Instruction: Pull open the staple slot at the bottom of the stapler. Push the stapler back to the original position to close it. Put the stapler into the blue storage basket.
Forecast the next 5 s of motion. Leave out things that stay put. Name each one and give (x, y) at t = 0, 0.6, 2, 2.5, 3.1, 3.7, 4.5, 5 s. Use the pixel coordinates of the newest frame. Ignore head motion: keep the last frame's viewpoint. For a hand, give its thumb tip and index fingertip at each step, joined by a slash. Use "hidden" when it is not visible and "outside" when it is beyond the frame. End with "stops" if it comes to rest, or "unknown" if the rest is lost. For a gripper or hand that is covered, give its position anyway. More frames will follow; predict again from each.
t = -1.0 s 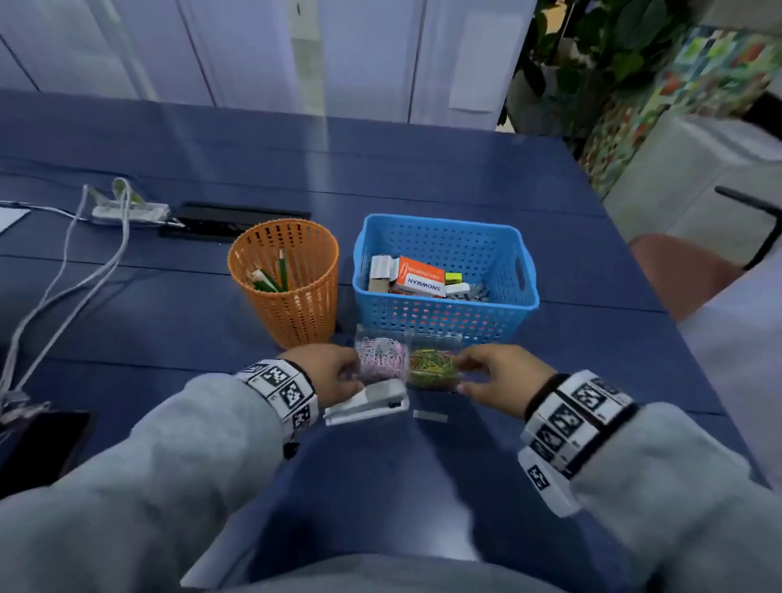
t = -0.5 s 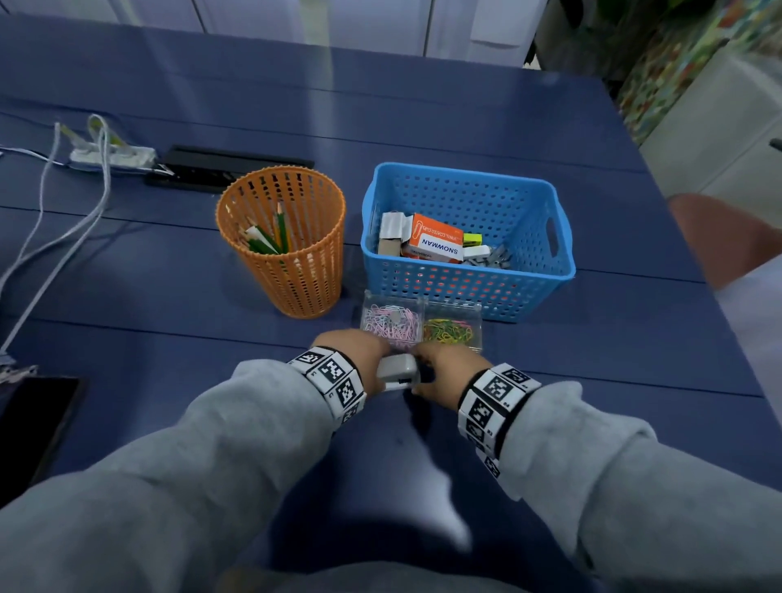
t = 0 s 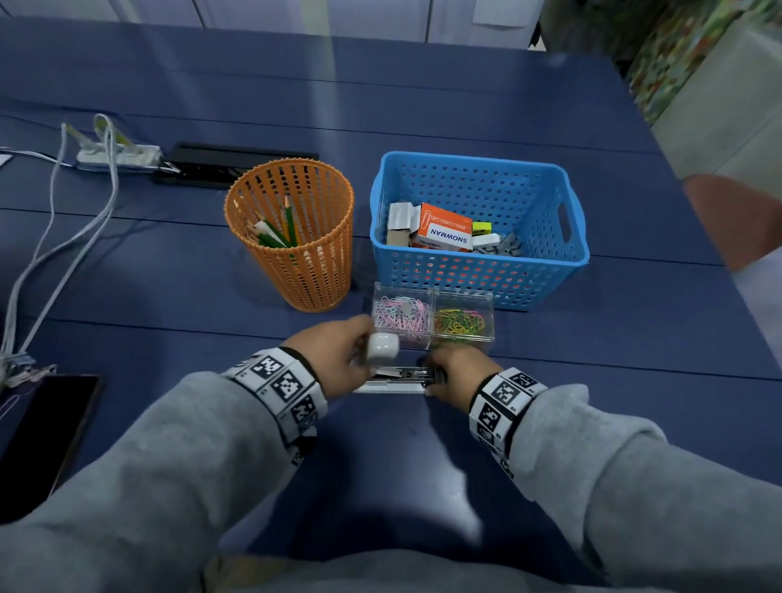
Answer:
white and grey stapler: (393, 374) (370, 380) (400, 383) (392, 382) (374, 378) (387, 376) (411, 375) (427, 348)
left hand: (377, 371)/(375, 348) (300, 387)/(300, 370) (367, 386)/(385, 367) (367, 388)/(383, 367) (310, 392)/(311, 369) (350, 362)/(354, 337) (389, 387)/(387, 368) (404, 356)/(404, 337)
right hand: (425, 389)/(422, 364) (424, 393)/(423, 367) (430, 376)/(429, 360) (412, 382)/(418, 369) (421, 385)/(422, 371) (422, 384)/(429, 373) (423, 386)/(423, 360) (438, 359)/(435, 344)

